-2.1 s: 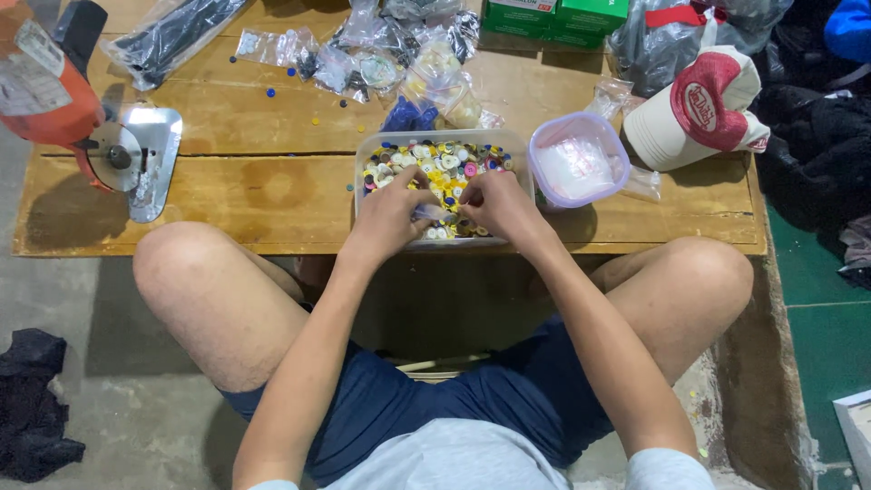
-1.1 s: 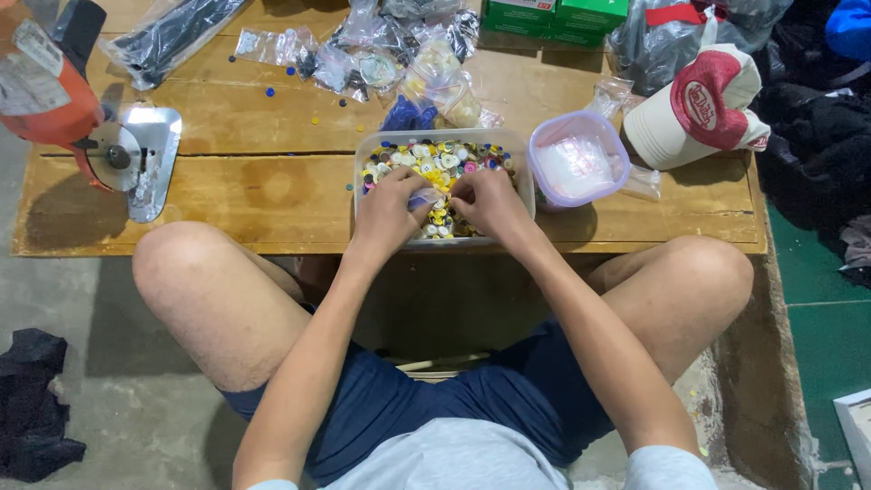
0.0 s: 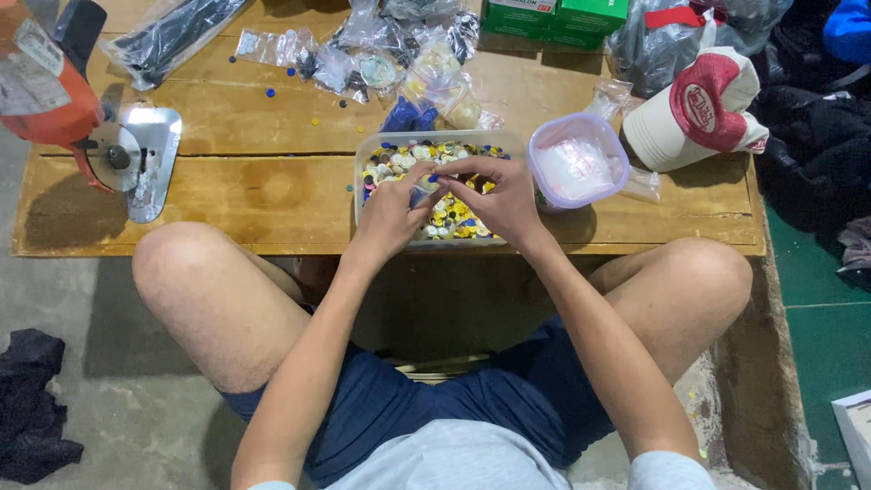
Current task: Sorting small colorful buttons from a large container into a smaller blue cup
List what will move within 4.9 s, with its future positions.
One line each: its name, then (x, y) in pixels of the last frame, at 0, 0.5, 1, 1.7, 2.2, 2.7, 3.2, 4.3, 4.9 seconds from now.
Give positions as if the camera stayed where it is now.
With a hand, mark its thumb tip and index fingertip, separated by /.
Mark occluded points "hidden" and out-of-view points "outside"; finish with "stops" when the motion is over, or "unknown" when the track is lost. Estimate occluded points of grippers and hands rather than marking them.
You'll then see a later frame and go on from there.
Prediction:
small clear plastic bag of blue buttons: (422, 192) (428, 193) (439, 184) (411, 184) (383, 175) (418, 204) (410, 194) (413, 196) (416, 205)
left hand: (445, 191)/(441, 173) (450, 191)/(449, 185) (363, 144)/(372, 130) (430, 178)/(430, 176) (408, 175)/(391, 171) (435, 204)/(429, 208) (433, 199)/(433, 189) (421, 206)/(424, 190) (425, 205)/(430, 199)
right hand: (442, 179)/(435, 165) (438, 182)/(439, 180) (448, 165)/(451, 165) (454, 155)/(448, 146) (459, 201)/(461, 203) (453, 208)/(458, 224) (451, 201)/(433, 187) (450, 193)/(444, 181) (451, 214)/(450, 208)

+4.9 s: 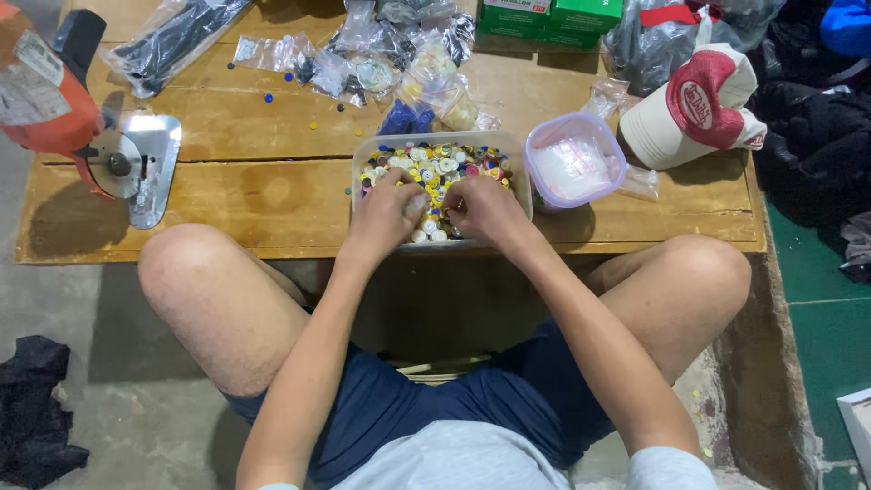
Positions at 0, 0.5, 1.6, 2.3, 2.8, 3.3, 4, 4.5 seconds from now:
small clear plastic bag of blue buttons: (414, 207) (422, 210) (415, 197) (419, 192) (417, 190) (421, 191) (413, 183) (424, 195)
few blue buttons: (445, 205) (445, 211) hidden (468, 197) (478, 186) (490, 174) (447, 174) hidden
left hand: (423, 206)/(427, 201) (428, 218)/(432, 206) (421, 202)/(424, 186) (419, 201)/(430, 182) (421, 187)/(425, 178) (423, 194)/(429, 183) (442, 173)/(440, 166) (451, 196)/(442, 182)
right hand: (449, 215)/(448, 209) (452, 213)/(446, 207) (469, 193)/(465, 186) (458, 203)/(454, 194) (459, 174)/(459, 168) (485, 147)/(469, 154) (445, 172)/(442, 170) (439, 189)/(434, 179)

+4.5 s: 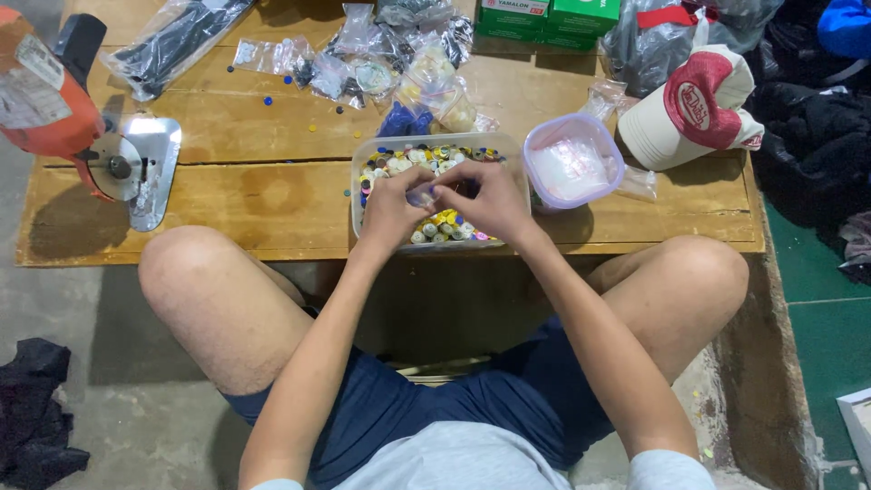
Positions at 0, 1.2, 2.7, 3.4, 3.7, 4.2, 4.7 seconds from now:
small clear plastic bag of blue buttons: (422, 196) (424, 194) (397, 177) (409, 182) (413, 183) (422, 192) (409, 186)
left hand: (449, 198)/(440, 183) (449, 204)/(430, 166) (422, 158)/(412, 158) (434, 169)/(425, 159) (439, 171)/(429, 160) (450, 194)/(445, 177) (433, 181)/(434, 168)
right hand: (437, 190)/(432, 180) (457, 190)/(430, 156) (460, 213)/(461, 207) (477, 216)/(474, 210) (463, 216)/(465, 206) (452, 196)/(450, 190) (448, 198)/(443, 184)

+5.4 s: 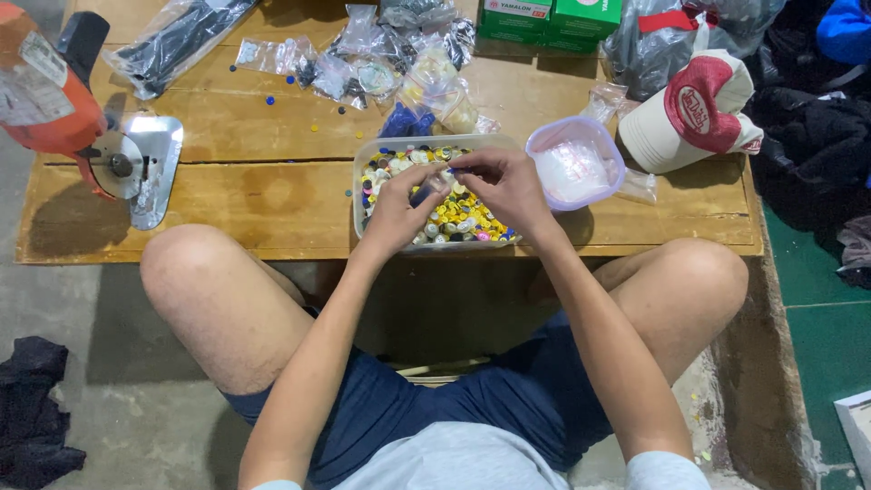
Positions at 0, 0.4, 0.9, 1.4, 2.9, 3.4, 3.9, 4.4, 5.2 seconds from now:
small clear plastic bag of blue buttons: (426, 189) (430, 193) (421, 192) (406, 176) (410, 184) (423, 195) (412, 189) (409, 185) (421, 189)
left hand: (446, 188)/(449, 160) (443, 202)/(446, 159) (439, 172)/(431, 167) (402, 169)/(408, 179) (435, 189)/(421, 180) (445, 217)/(430, 187) (430, 201)/(421, 180) (425, 195)/(415, 171) (440, 193)/(436, 171)
right hand: (458, 179)/(449, 160) (453, 184)/(436, 164) (462, 159)/(451, 147) (490, 209)/(495, 189) (474, 209)/(469, 202) (471, 214)/(473, 207) (461, 201)/(460, 197) (455, 203)/(455, 198) (494, 218)/(493, 217)

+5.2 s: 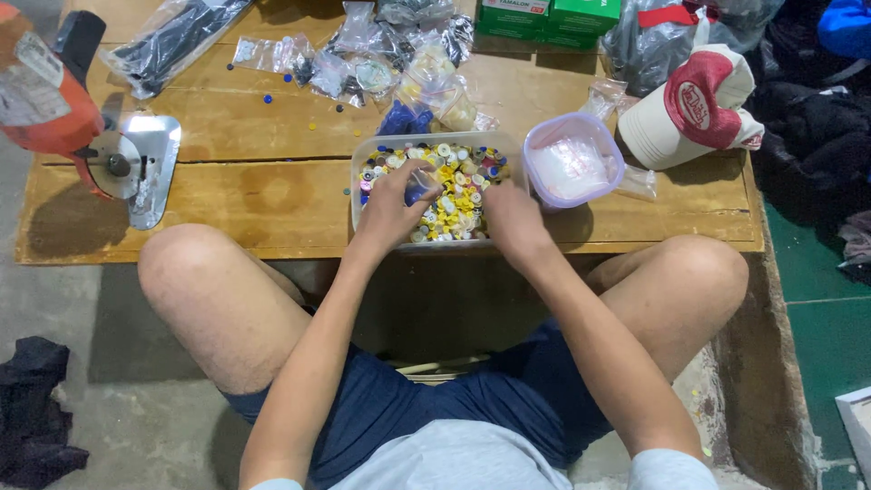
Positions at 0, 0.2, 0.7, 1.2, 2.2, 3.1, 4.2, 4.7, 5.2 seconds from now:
blue button: hidden hidden hidden hidden (442, 190) (441, 183) (438, 179) (447, 158) hidden
right hand: (493, 216)/(492, 215) (493, 213)/(493, 215) (468, 217)/(471, 214) (460, 192)/(443, 186) (443, 192)/(443, 174) (443, 185)/(441, 170) (449, 177)/(439, 170) (452, 161)/(447, 145) (460, 164)/(443, 145)

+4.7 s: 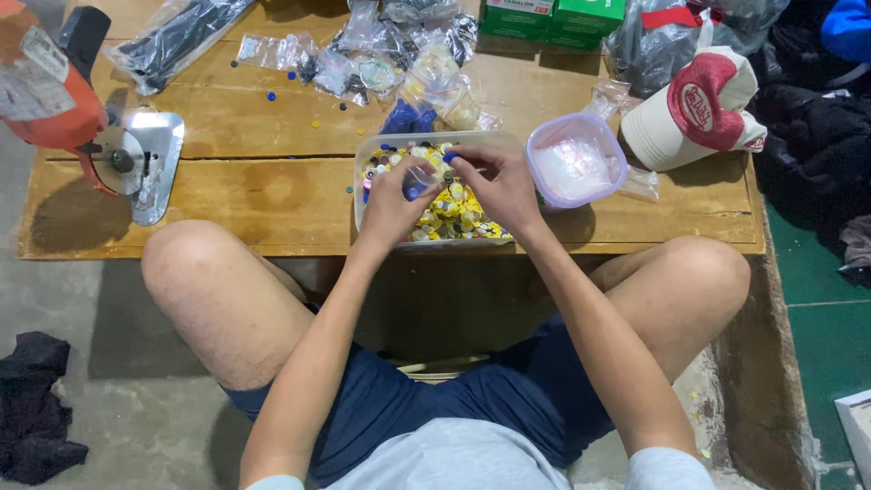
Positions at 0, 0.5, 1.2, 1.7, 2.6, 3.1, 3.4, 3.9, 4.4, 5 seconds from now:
small clear plastic bag of blue buttons: (416, 181) (411, 181) (403, 174) (395, 178) (413, 186) stops
blue button: hidden hidden hidden hidden (434, 210) (434, 210) (437, 209) (444, 192) (447, 179) hidden
left hand: (444, 189)/(435, 172) (438, 176)/(432, 171) (412, 157)/(408, 158) (419, 154)/(413, 155) (439, 192)/(432, 172) (432, 192)/(422, 179) (433, 194)/(423, 182) (426, 185)/(427, 176) (433, 187)/(433, 171) (435, 186)/(432, 176)
right hand: (454, 161)/(449, 145) (462, 164)/(444, 145) (490, 221)/(496, 219) (458, 200)/(440, 201) (445, 184)/(440, 179) (454, 172)/(450, 171) (442, 217)/(438, 205) (445, 197)/(444, 192) (444, 192)/(442, 174) (438, 189)/(435, 175)

